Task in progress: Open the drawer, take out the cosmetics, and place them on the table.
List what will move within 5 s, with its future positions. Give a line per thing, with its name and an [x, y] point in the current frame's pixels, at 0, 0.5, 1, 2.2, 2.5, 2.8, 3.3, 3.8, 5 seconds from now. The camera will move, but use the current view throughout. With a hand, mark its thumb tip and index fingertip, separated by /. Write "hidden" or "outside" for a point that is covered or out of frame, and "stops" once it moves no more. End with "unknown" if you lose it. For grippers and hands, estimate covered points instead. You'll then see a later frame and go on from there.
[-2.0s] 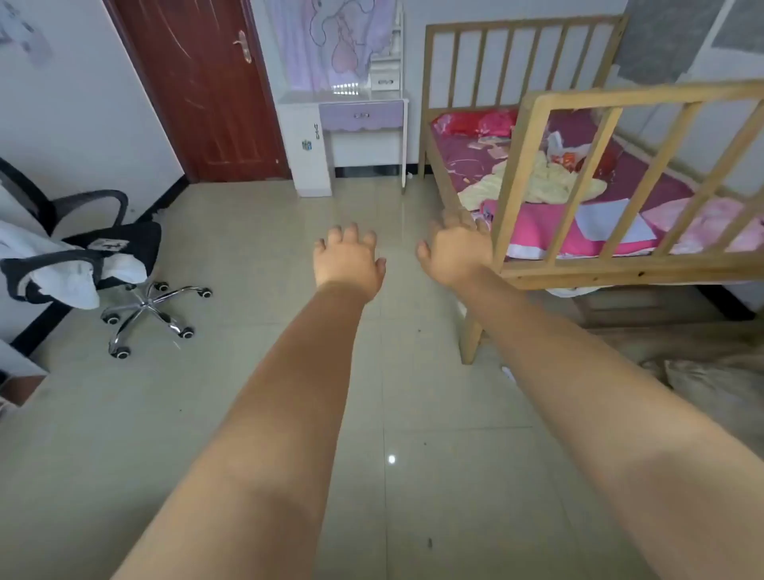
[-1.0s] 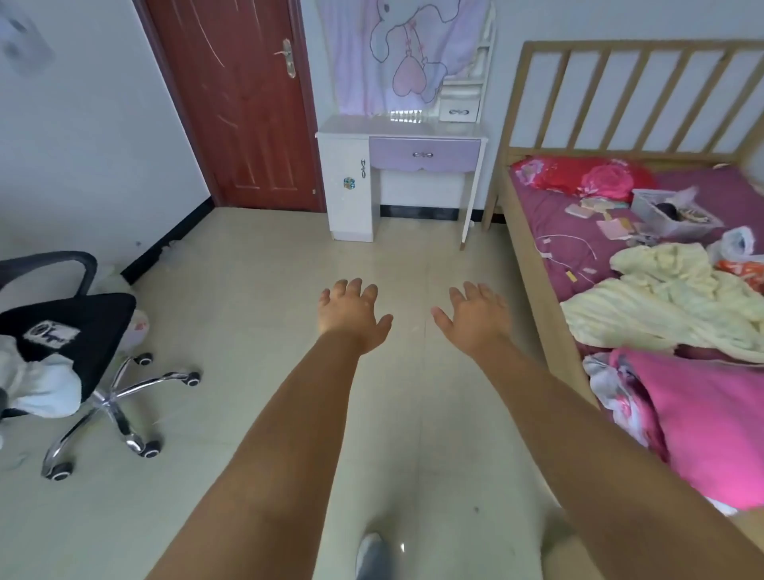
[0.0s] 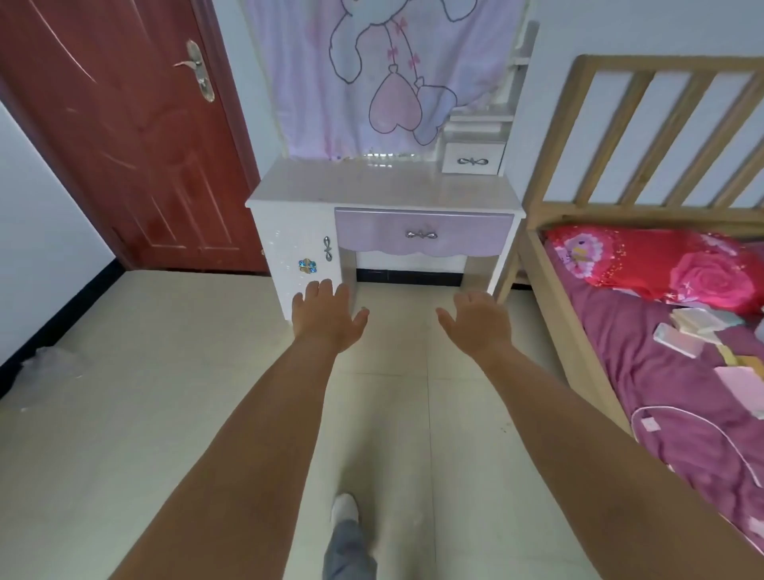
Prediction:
lavender vanity drawer: [423, 233] [423, 233] [423, 233] [422, 247] [423, 247] [414, 252] stops
rectangular UNNY foundation bottle: hidden hidden hidden [356, 232] [356, 232] [355, 228] [355, 243] [338, 207] [268, 187]
white oval cosmetic bottle: hidden hidden hidden [372, 239] [372, 239] [370, 238] [367, 254] [362, 213] [289, 192]
left hand: [362, 307]/[341, 285] [379, 212]/[368, 207] [389, 223]/[383, 215] [365, 258]/[368, 247] [370, 257]/[369, 247] [360, 240]/[355, 236] [358, 250]/[349, 251] [340, 217]/[335, 213] [272, 189]/[262, 190]
right hand: [442, 308]/[461, 306] [412, 215]/[426, 215] [419, 236]/[429, 241] [417, 251]/[421, 252] [415, 250]/[420, 255] [380, 243]/[379, 242] [372, 260]/[371, 251] [374, 223]/[371, 211] [292, 187]/[293, 188]

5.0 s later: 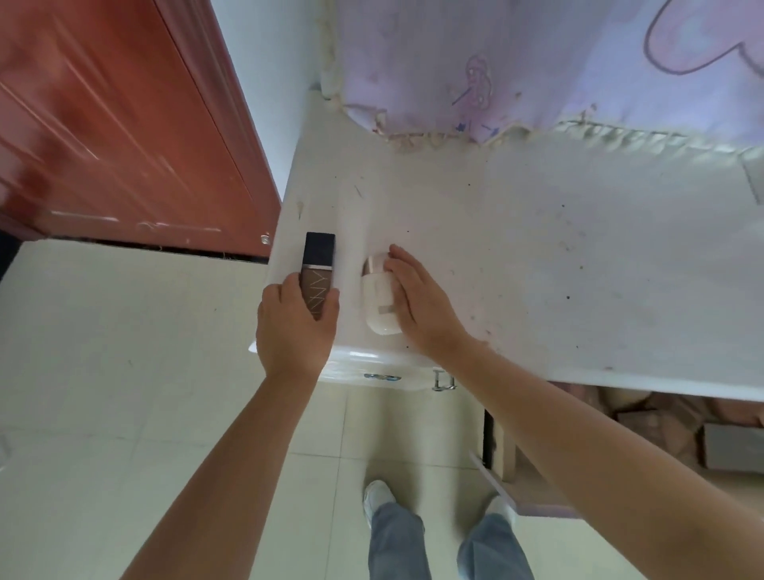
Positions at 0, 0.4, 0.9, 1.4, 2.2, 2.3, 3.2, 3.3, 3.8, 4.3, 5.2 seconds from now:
clear false eyelash tray: [533, 381] [533, 381] [538, 388] [559, 405] [547, 360] [523, 328] [477, 307] stops
small pink blush case: hidden hidden [555, 393] [594, 432] [651, 334] [623, 324] [572, 322] stops
pink four-shade eyeshadow palette: [624, 445] [624, 445] [624, 445] [624, 445] [624, 445] [624, 445] [624, 445] [624, 445] [609, 444] [667, 442] [654, 337]
dark nine-shade eyeshadow palette: [653, 440] [653, 440] [653, 440] [653, 440] [653, 440] [653, 440] [653, 440] [653, 440] [649, 449] [747, 471] [702, 335]
left hand: [330, 287]/[293, 274] [465, 401]/[455, 379] [530, 405]/[525, 363] [554, 440]/[539, 377] [512, 424]/[520, 323] [496, 387]/[503, 292] [627, 434]/[621, 417] [633, 457]/[623, 435] [619, 441]/[602, 428] [652, 437]/[658, 422] [659, 359]/[651, 311]
right hand: [394, 282]/[388, 263] [567, 391]/[551, 377] [568, 411]/[556, 367] [605, 435]/[588, 411] [645, 362]/[644, 309] [625, 350]/[614, 305] [695, 437]/[681, 415] [711, 465]/[694, 454] [661, 455]/[637, 412] [737, 463]/[732, 439] [698, 346]/[700, 315]

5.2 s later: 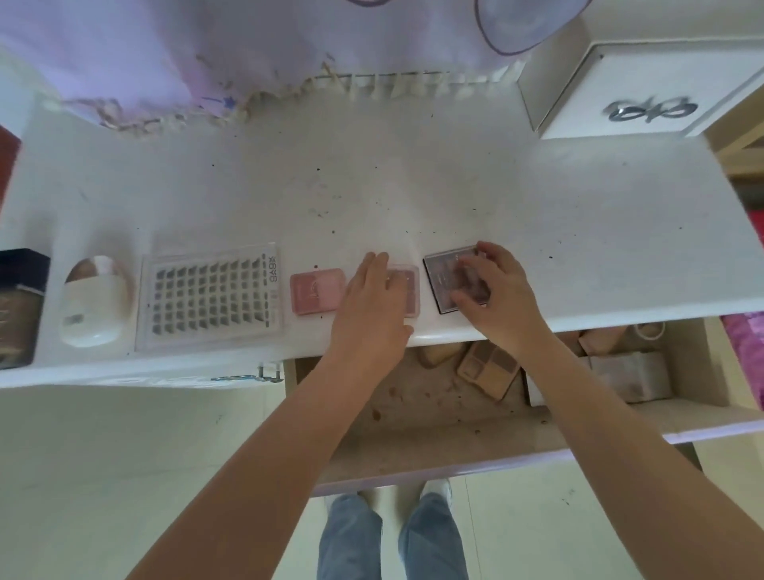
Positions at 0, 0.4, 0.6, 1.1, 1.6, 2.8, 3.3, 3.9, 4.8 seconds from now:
pink four-shade eyeshadow palette: [399, 292] [390, 296] [386, 301] stops
rounded beige foundation bottle with black cap: [439, 354] [439, 354] [439, 354] [439, 353] [443, 381] [514, 270] [506, 274] stops
tan contour palette: [488, 367] [488, 367] [488, 367] [480, 363] [479, 376] [584, 278] [595, 278] stops
rectangular silver mirrored palette: [537, 391] [537, 391] [537, 391] [537, 391] [537, 391] [537, 391] [576, 382] [569, 379] [669, 291]
translucent pale makeup palette: [617, 377] [617, 377] [617, 377] [617, 377] [617, 377] [617, 377] [615, 380] [615, 366] outside
left hand: [405, 314]/[395, 264] [377, 317]/[385, 291] [374, 322]/[380, 297] [428, 396]/[420, 348] [453, 410]/[428, 391] [561, 292]/[513, 266] [550, 397]/[562, 373] [555, 383]/[560, 369] [652, 316]/[683, 261]
right hand: [454, 292]/[459, 258] [450, 304]/[455, 272] [448, 303]/[454, 272] [472, 388]/[493, 339] [476, 403]/[491, 352] [596, 313]/[578, 251] [637, 383]/[630, 353] [634, 370]/[623, 335] [746, 301]/outside

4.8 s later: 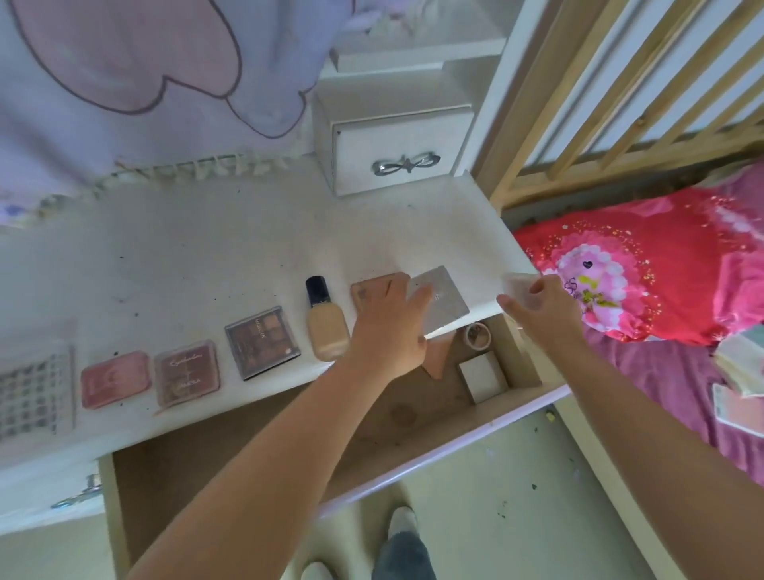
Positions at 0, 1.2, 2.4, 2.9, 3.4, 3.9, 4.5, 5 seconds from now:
rectangular silver mirrored palette: [430, 303] [449, 284] stops
translucent pale makeup palette: [523, 291] [506, 262] stops
square silver mirrored compact: [482, 377] [480, 373] [482, 358] [482, 226] [459, 202] [468, 201] stops
rounded coral pink compact: [400, 361] [400, 361] [426, 390] [426, 241] [415, 218] stops
peach cosmetic tube: [438, 355] [438, 355] [438, 355] [438, 355] [438, 355] [438, 355] [438, 355] [450, 343]
small round white jar: [477, 336] [477, 336] [477, 336] [477, 336] [477, 336] [477, 336] [486, 343] [494, 350]
left hand: [422, 326]/[431, 277] [425, 394]/[432, 385] [434, 414]/[414, 377] [434, 269]/[418, 229] [412, 239]/[409, 207] [463, 289]/[447, 268] [461, 405]/[440, 397] [437, 369]/[423, 358]
right hand: [498, 296]/[525, 290] [479, 367]/[494, 354] [473, 375]/[478, 347] [472, 228]/[481, 205] [448, 205]/[462, 182] [486, 248]/[489, 231] [468, 336]/[458, 319] [497, 358]/[469, 332]

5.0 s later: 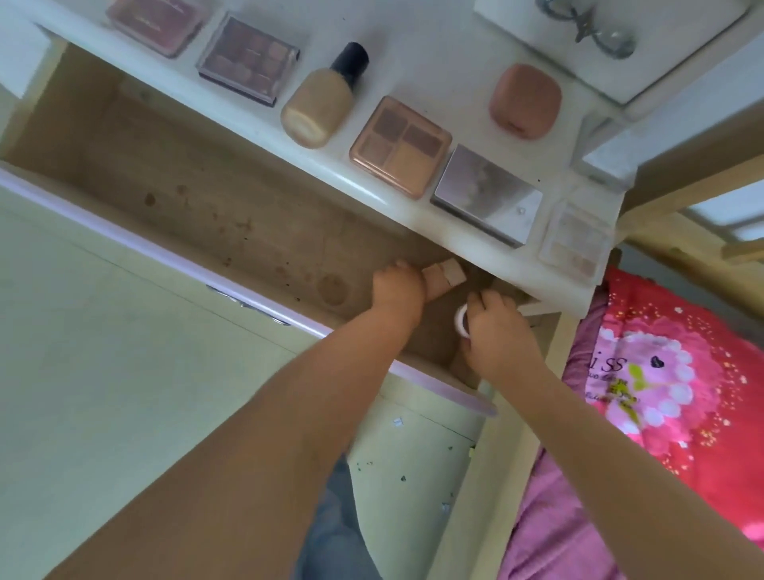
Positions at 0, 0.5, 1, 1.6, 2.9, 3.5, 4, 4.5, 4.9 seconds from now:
lavender vanity drawer: [269, 245] [269, 245] [269, 245] [269, 245] [253, 248] [245, 264] [207, 257] [180, 242] [195, 241]
peach cosmetic tube: [438, 279] [371, 177] [343, 6] [421, 15] [402, 34] stops
small round white jar: [469, 321] [473, 231] [469, 76] [480, 70] stops
tiny clear square eyeshadow case: hidden hidden hidden hidden [241, 143] [241, 143] [241, 143] [227, 172] [268, 114]
left hand: [403, 289]/[402, 270] [344, 234]/[331, 189] [352, 50]/[305, 24] [414, 49]/[387, 23] [150, 236]/[177, 224] [90, 311]/[127, 293] [47, 268]/[47, 240] [23, 251]/[14, 235] [117, 134]/[144, 94]
right hand: [463, 328]/[464, 282] [455, 266]/[452, 214] [458, 81]/[475, 71] [448, 125]/[466, 90] [327, 328]/[355, 323] [324, 403]/[332, 391] [236, 247]/[254, 236] [232, 205]/[235, 181] [256, 128]/[268, 109]

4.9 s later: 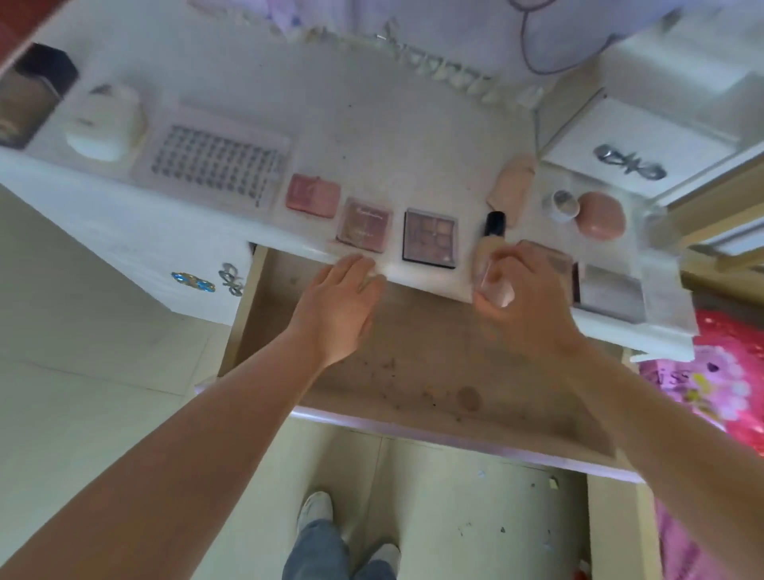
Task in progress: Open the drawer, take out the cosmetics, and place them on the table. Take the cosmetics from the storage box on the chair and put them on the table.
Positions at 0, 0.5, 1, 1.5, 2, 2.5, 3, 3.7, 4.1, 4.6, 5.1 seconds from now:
lavender vanity drawer: [436, 389] [436, 389] [436, 389] [460, 383] [466, 324] [447, 326] [447, 326] hidden hidden hidden hidden
tiny clear square eyeshadow case: [497, 291] [544, 225] [552, 231] [552, 231] [552, 231] [552, 231] [552, 231] hidden hidden hidden hidden
left hand: [356, 319]/[370, 285] [402, 282]/[419, 237] [381, 464]/[387, 419] [371, 413]/[388, 405] [389, 323]/[403, 269] [417, 316]/[419, 263] [6, 487]/outside unknown
right hand: [478, 298]/[489, 285] [549, 223]/[535, 215] [460, 419]/[469, 390] [521, 428]/[525, 428] [516, 346]/[547, 325] [514, 334]/[539, 301] [197, 376]/[128, 223] unknown

